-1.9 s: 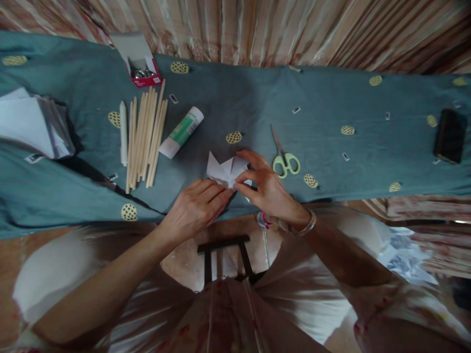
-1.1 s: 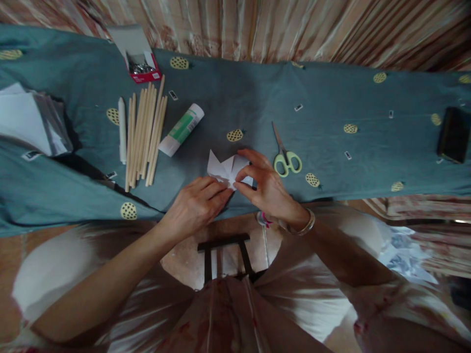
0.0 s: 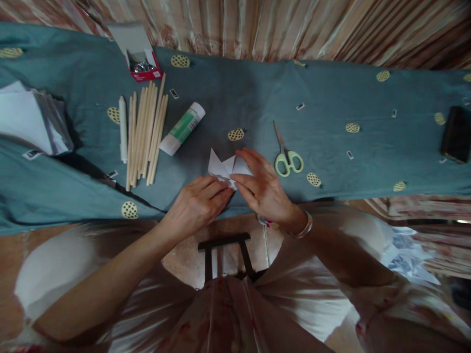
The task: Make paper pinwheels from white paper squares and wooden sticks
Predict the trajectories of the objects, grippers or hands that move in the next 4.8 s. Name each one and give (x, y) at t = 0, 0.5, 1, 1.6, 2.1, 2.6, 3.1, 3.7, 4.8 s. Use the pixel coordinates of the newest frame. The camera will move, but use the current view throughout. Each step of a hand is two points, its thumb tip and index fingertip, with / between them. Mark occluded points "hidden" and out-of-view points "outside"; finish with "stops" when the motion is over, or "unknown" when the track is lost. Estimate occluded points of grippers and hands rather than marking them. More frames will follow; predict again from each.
green and white glue stick: (184, 127) (184, 127) (184, 127) (184, 127) (184, 127) (184, 127) (184, 127) (182, 127) (259, 155)
left hand: (228, 198)/(232, 193) (229, 199)/(231, 194) (209, 181)/(213, 177) (221, 176)/(221, 177) (223, 174)/(221, 177) (224, 173)/(222, 177) (224, 174)/(221, 178) (183, 150)/(175, 131) (206, 164)/(212, 152)
right hand: (239, 183)/(230, 182) (239, 189)/(221, 180) (243, 188)/(226, 180) (244, 188)/(227, 181) (247, 187)/(229, 183) (240, 185)/(235, 189) (237, 183)/(238, 187) (241, 160)/(239, 161) (249, 159)/(255, 163)

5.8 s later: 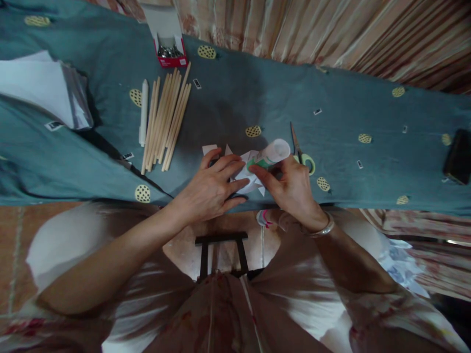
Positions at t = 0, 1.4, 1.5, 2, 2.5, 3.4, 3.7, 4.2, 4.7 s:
green and white glue stick: (266, 159) (256, 154) (257, 155) (264, 154) (258, 154) (301, 131) (291, 129) (263, 129) (261, 133)
white glue stick cap: (209, 149) (209, 149) (209, 149) (209, 149) (209, 149) (209, 149) (209, 152) (221, 143) (225, 143)
left hand: (247, 202)/(250, 190) (250, 205)/(249, 191) (250, 205)/(249, 191) (247, 202)/(246, 189) (249, 204)/(245, 189) (240, 192)/(247, 177) (215, 160)/(210, 145) (227, 154)/(221, 136) (230, 155)/(225, 137)
right hand: (250, 169)/(262, 163) (239, 169)/(252, 165) (240, 170)/(253, 165) (248, 168)/(257, 160) (241, 168)/(251, 159) (299, 124)/(289, 135) (304, 116)/(283, 130) (282, 119)/(271, 127) (268, 127)/(262, 133)

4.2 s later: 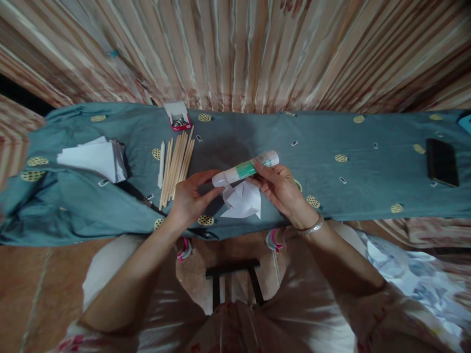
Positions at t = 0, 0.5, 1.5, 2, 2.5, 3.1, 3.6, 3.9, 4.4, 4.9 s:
green and white glue stick: (249, 168) (247, 171) (218, 165) stops
white glue stick cap: (219, 180) (222, 181) (202, 175) stops
left hand: (225, 188)/(220, 175) (227, 189)/(222, 175) (210, 177)/(206, 167) (235, 209)/(238, 204) (240, 217)/(245, 210) (240, 218)/(245, 213) stops
right hand: (257, 164)/(253, 167) (249, 170)/(248, 171) (261, 211)/(252, 204) (250, 209)/(246, 212) (247, 206)/(248, 209) (247, 205)/(249, 209) (247, 206)/(249, 208) (246, 207)/(249, 207) (247, 207)/(248, 207) (246, 208)/(245, 204)

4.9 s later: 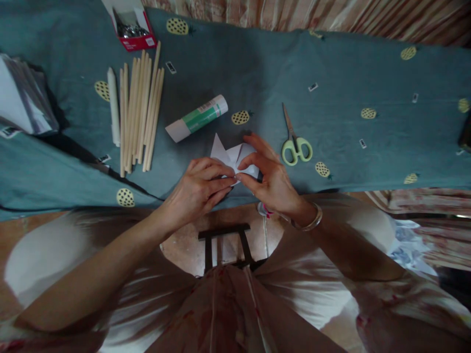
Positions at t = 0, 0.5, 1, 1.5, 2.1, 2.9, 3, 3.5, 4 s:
left hand: (232, 189)/(238, 185) (232, 188)/(237, 185) (231, 190)/(237, 185) (230, 188)/(237, 184) (215, 173)/(225, 172) (222, 178)/(233, 175) (222, 177)/(234, 175) stops
right hand: (238, 176)/(237, 171) (245, 177)/(231, 177) (247, 176)/(230, 174) (259, 168)/(239, 154) (257, 168)/(245, 167) (242, 167)/(238, 171) stops

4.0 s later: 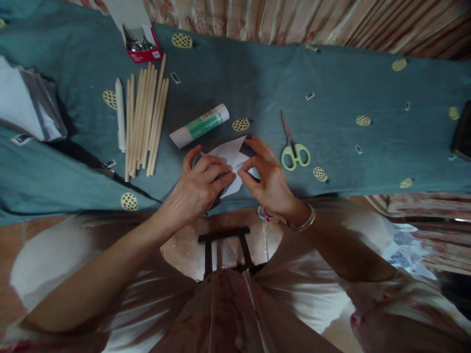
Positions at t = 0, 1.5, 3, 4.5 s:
white paper pinwheel: (231, 168) (231, 167) (228, 166) (246, 171)
left hand: (225, 182)/(238, 180) (226, 183)/(240, 177) (217, 167)/(218, 151) (236, 184)/(238, 184)
right hand: (242, 171)/(240, 175) (240, 172)/(239, 173) (238, 176)/(227, 174) (269, 161)/(263, 155)

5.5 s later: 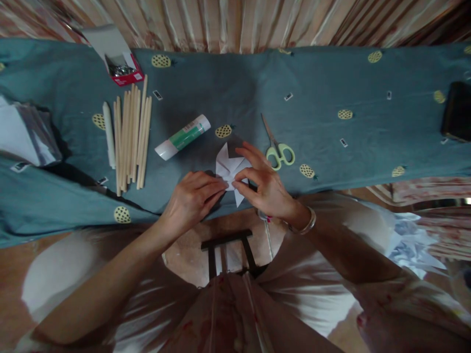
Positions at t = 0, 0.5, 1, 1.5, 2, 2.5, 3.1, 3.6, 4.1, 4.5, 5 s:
white paper pinwheel: (232, 175) (231, 174) (231, 173) (231, 173) (231, 172) (231, 173) (230, 173) (234, 171) (233, 152) (197, 139) (181, 144)
left hand: (224, 192)/(227, 187) (223, 191)/(227, 186) (223, 191)/(226, 187) (223, 191)/(226, 187) (223, 191)/(226, 187) (222, 191)/(227, 186) (222, 191)/(226, 185) (223, 190)/(227, 184) (217, 178)/(218, 160) (201, 158)/(196, 141) (184, 152)/(183, 147)
right hand: (236, 182)/(237, 186) (241, 178)/(239, 183) (240, 181)/(232, 182) (239, 185)/(227, 183) (234, 185)/(218, 181) (239, 186)/(225, 178) (237, 188)/(222, 176) (243, 173)/(247, 153) (244, 153)/(249, 126) (216, 143)/(226, 99) (199, 146)/(206, 100)

